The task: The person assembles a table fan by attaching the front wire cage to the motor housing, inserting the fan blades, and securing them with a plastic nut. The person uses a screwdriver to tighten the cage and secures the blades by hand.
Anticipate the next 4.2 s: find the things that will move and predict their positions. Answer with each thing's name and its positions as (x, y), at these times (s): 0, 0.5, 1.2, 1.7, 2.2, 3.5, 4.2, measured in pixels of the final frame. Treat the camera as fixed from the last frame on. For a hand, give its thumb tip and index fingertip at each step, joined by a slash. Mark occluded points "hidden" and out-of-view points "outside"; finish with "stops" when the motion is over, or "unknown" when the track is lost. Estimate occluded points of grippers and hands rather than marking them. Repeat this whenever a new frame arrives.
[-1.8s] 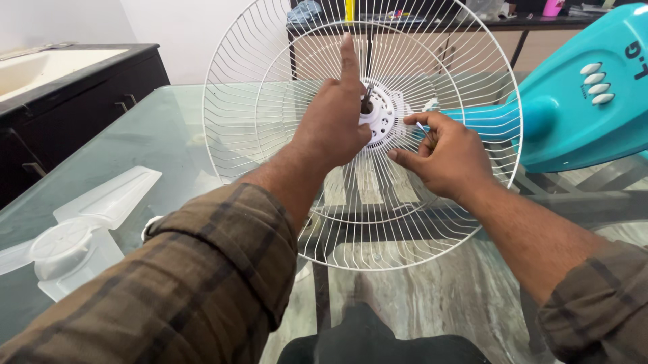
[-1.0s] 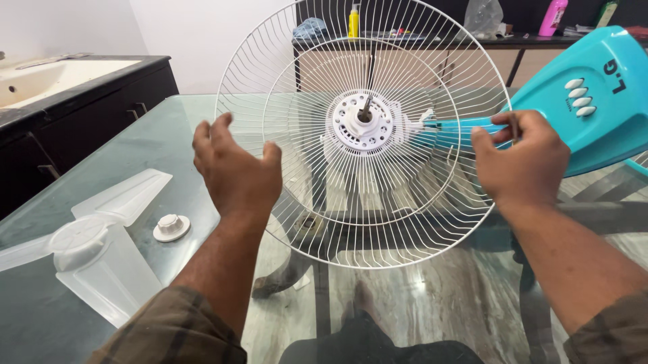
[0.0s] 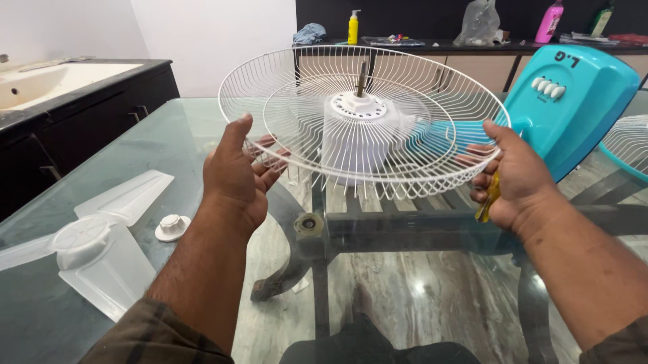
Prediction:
white plastic blade nut cap: (172, 227) (172, 227) (172, 227) (172, 227) (172, 227) (275, 217) (324, 214)
yellow screwdriver: (491, 194) (480, 186) (447, 214) (407, 221) (408, 221) (352, 261) (364, 250)
left hand: (244, 116)/(254, 127) (246, 106)/(251, 114) (199, 140)/(231, 158) (223, 157)/(240, 170) (160, 220)/(126, 204) (276, 228)/(266, 193) (113, 219)/(66, 242)
right hand: (487, 124)/(473, 147) (516, 104)/(466, 141) (504, 162)/(442, 180) (445, 170)/(394, 190) (427, 176)/(393, 192) (299, 200)/(300, 224) (324, 205)/(320, 218)

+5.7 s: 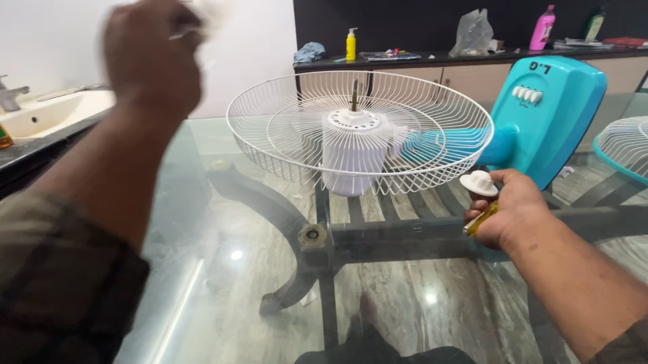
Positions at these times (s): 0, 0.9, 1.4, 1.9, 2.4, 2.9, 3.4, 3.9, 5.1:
translucent three-blade fan propeller: (202, 15) (338, 38) (349, 42) (367, 68) (361, 69) (354, 91) (366, 96) (372, 101) (359, 117)
white plastic blade nut cap: (479, 183) (494, 208) (491, 210) (485, 214) (484, 215) (483, 215) (483, 216) (483, 215) hidden
yellow screwdriver: (483, 217) (499, 243) (498, 244) (497, 247) (496, 250) (496, 250) (496, 251) (498, 250) (606, 180)
left hand: (192, 38)/(194, 31) (312, 36)/(310, 36) (320, 10)/(328, 23) (326, 48)/(338, 57) (321, 58)/(329, 73) (325, 80)/(323, 84) (349, 87)/(344, 74) (364, 112)/(350, 82) (245, 134)/(255, 143)
right hand: (490, 175)/(481, 181) (507, 201)/(497, 207) (501, 202)/(491, 208) (497, 204)/(486, 211) (494, 204)/(484, 211) (494, 203)/(485, 211) (494, 205)/(484, 213) (495, 205)/(484, 213) (609, 102)/(607, 132)

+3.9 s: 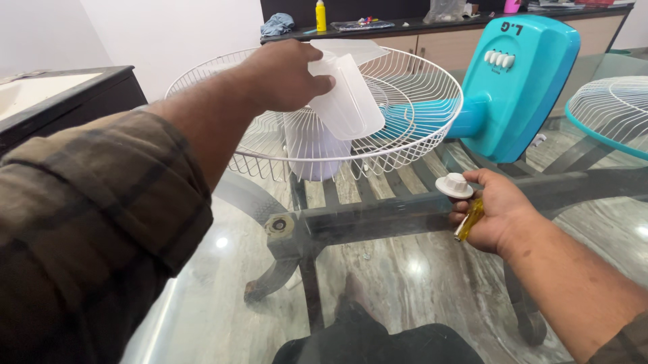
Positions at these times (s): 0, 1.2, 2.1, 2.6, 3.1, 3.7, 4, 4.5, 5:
translucent three-blade fan propeller: (326, 67) (321, 90) stops
white plastic blade nut cap: (455, 185) hidden (575, 93) (576, 109) (570, 115) (514, 136) (415, 175) (368, 224) (335, 210)
yellow screwdriver: (470, 218) (570, 143) (573, 148) (574, 155) (565, 163) hidden hidden hidden hidden
left hand: (328, 83)/(312, 52) (201, 115)/(215, 124) (215, 125)/(222, 135) (223, 141)/(217, 139) (226, 162)/(225, 158) (230, 160)/(223, 169) (265, 173)/(210, 163) (367, 246)/(358, 200) (351, 226)/(331, 206)
right hand: (466, 174)/(456, 183) (574, 63)/(572, 94) (569, 91)/(582, 85) (571, 38)/(570, 73) (587, 70)/(567, 109) (520, 118)/(522, 118) (409, 190)/(415, 161) (369, 246)/(368, 197) (372, 236)/(376, 207)

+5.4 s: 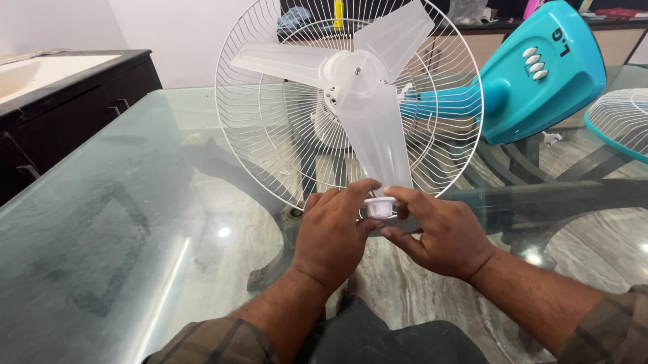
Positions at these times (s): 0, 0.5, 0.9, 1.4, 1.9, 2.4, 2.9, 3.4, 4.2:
white plastic blade nut cap: (380, 207) (391, 215) (398, 202) (398, 199) (392, 196) (391, 205) (374, 216) (378, 215) (415, 107)
yellow screwdriver: hidden hidden (392, 214) (164, 185) (209, 196) (214, 197) (221, 198) (221, 198) hidden
left hand: (382, 221)/(376, 188) (416, 248)/(405, 226) (353, 199)/(349, 204) (141, 193)/(143, 206) (215, 211)/(203, 213) (266, 179)/(249, 167) (382, 234)/(367, 208) (382, 232)/(364, 209) (302, 97)/(300, 101)
right hand: (386, 233)/(394, 194) (395, 233)/(403, 212) (386, 222)/(409, 211) (392, 216)/(412, 201) (389, 215)/(406, 194) (401, 206)/(401, 208) (387, 235)/(393, 203) (380, 237)/(388, 205) (414, 127)/(424, 99)

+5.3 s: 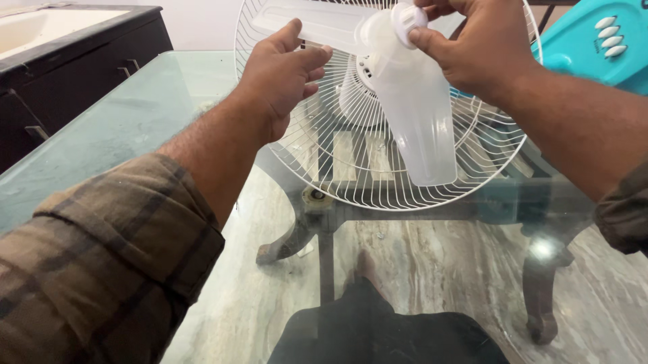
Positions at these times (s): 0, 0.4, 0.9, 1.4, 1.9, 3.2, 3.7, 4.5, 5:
white plastic blade nut cap: (408, 23) (401, 32) (402, 33) (400, 33) (399, 33) (401, 35) (401, 30) (405, 21) (403, 27)
left hand: (328, 52)/(293, 20) (327, 53)/(293, 27) (327, 53)/(292, 29) (325, 55)/(292, 29) (325, 56)/(292, 31) (324, 59)/(292, 35) (371, 63)/(359, 6) (406, 52)/outside (409, 44)/outside
right hand: (413, 33)/(416, 8) (406, 42)/(405, 15) (397, 35)/(413, 10) (402, 42)/(408, 15) (399, 45)/(424, 23) (402, 40)/(427, 8) (408, 47)/(418, 12) (440, 46)/outside (434, 47)/outside

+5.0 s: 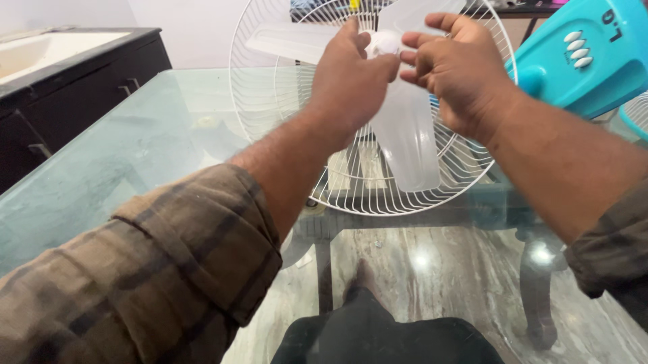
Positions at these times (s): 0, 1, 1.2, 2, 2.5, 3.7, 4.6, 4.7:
white plastic blade nut cap: (384, 45) (384, 45) (384, 43) (384, 51) (383, 53) (382, 52) (387, 94) (391, 85)
left hand: (390, 61)/(352, 16) (393, 74)/(364, 22) (393, 71)/(366, 21) (369, 110)/(361, 44) (372, 114)/(360, 43) (372, 116)/(359, 47) (366, 107)/(367, 51) (369, 97)/(370, 48)
right hand: (413, 63)/(422, 19) (408, 75)/(410, 37) (407, 77)/(409, 41) (409, 97)/(401, 44) (410, 101)/(406, 47) (407, 104)/(403, 37) (408, 103)/(393, 57) (405, 99)/(388, 62)

